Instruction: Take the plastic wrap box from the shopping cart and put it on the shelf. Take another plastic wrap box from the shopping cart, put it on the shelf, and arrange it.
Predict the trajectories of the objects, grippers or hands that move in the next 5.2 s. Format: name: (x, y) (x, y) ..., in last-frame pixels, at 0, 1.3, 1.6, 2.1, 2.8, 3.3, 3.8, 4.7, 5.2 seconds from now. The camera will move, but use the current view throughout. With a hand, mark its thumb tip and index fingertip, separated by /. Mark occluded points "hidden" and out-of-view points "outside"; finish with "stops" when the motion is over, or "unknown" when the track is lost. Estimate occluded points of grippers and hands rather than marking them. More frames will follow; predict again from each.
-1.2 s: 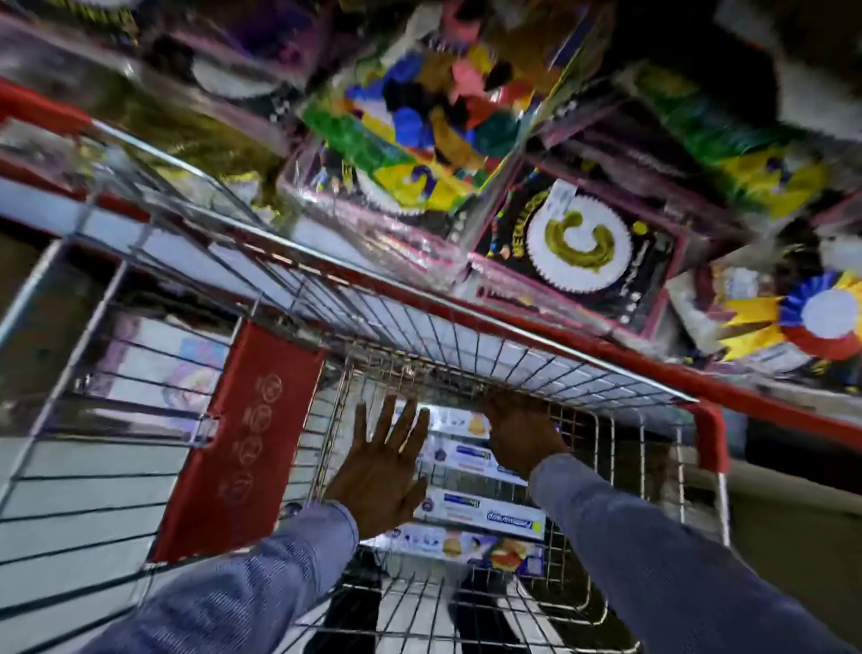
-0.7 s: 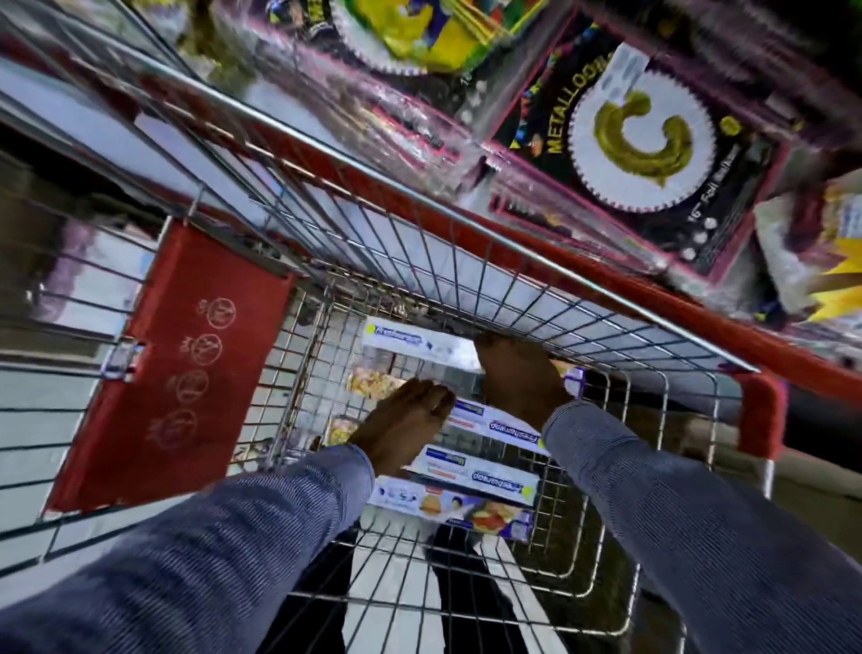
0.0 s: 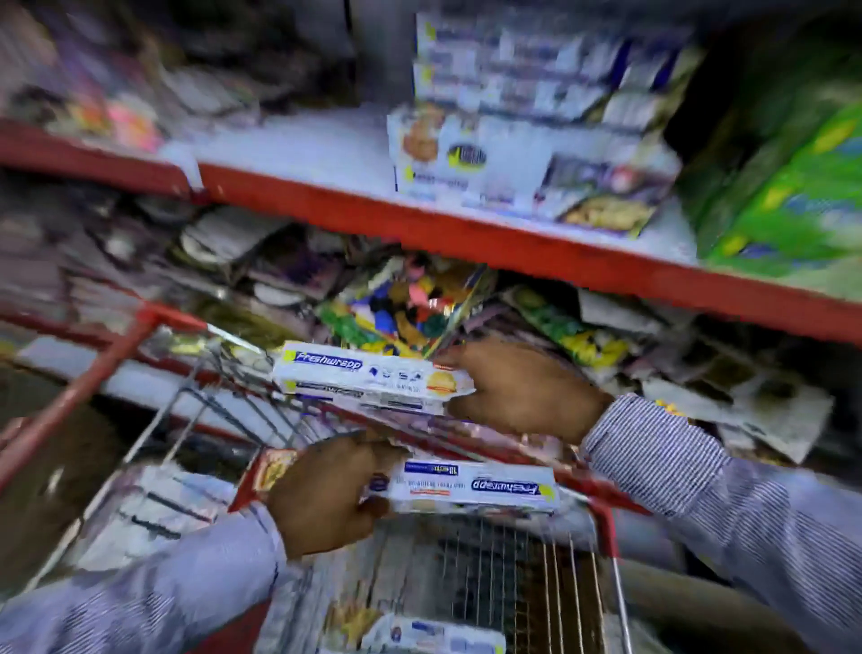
white Freshwrapp plastic wrap box: (397, 380) (525, 101) (550, 66) (545, 77) hidden hidden hidden hidden hidden
white Freshwrapp plastic wrap box: (408, 483) (508, 157) (534, 122) (532, 131) (533, 142) stops
white Freshwrapp plastic wrap box: (418, 635) (418, 635) (418, 635) (418, 635) (418, 635) (418, 635) (434, 560) (505, 77) (537, 55)
white Freshwrapp plastic wrap box: outside outside outside outside outside outside outside (479, 244) (537, 120)
left hand: (386, 502)/(415, 452) (493, 146)/(511, 101) (523, 119)/(533, 81) (521, 124)/(537, 71) (403, 529)/(395, 471) (364, 651)/(378, 591) outside/(396, 653) (453, 269)/(468, 208) (522, 125)/(525, 85)
right hand: (445, 403)/(429, 371) (564, 96)/(563, 94) (576, 96)/(583, 110) (596, 116)/(586, 108) (467, 527)/(464, 473) (431, 650)/(431, 603) (444, 582)/(449, 545) (526, 120)/(544, 125) (555, 51)/(559, 35)

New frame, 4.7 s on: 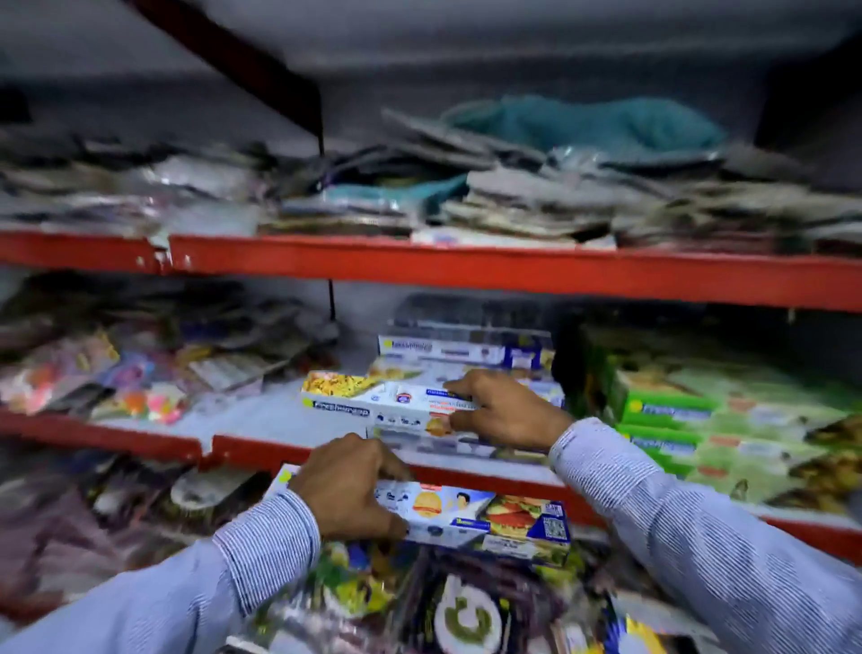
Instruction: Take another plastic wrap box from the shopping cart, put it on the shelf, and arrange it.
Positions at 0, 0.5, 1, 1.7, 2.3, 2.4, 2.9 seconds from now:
white Freshwrapp plastic wrap box: (428, 403) (455, 356) (467, 348) (464, 336) stops
white Freshwrapp plastic wrap box: (423, 510) (455, 411) (454, 382) (463, 365) stops
left hand: (407, 531)/(416, 476) (446, 416)/(447, 385) (445, 382)/(447, 362) (450, 371)/(454, 342) (440, 374)/(443, 338) (446, 384)/(445, 339) (452, 386)/(447, 342)
right hand: (445, 423)/(458, 419) (465, 355)/(468, 340) (488, 354)/(486, 351) (482, 366)/(489, 345) (479, 364)/(483, 336) (481, 365)/(489, 330) (478, 379)/(495, 338)

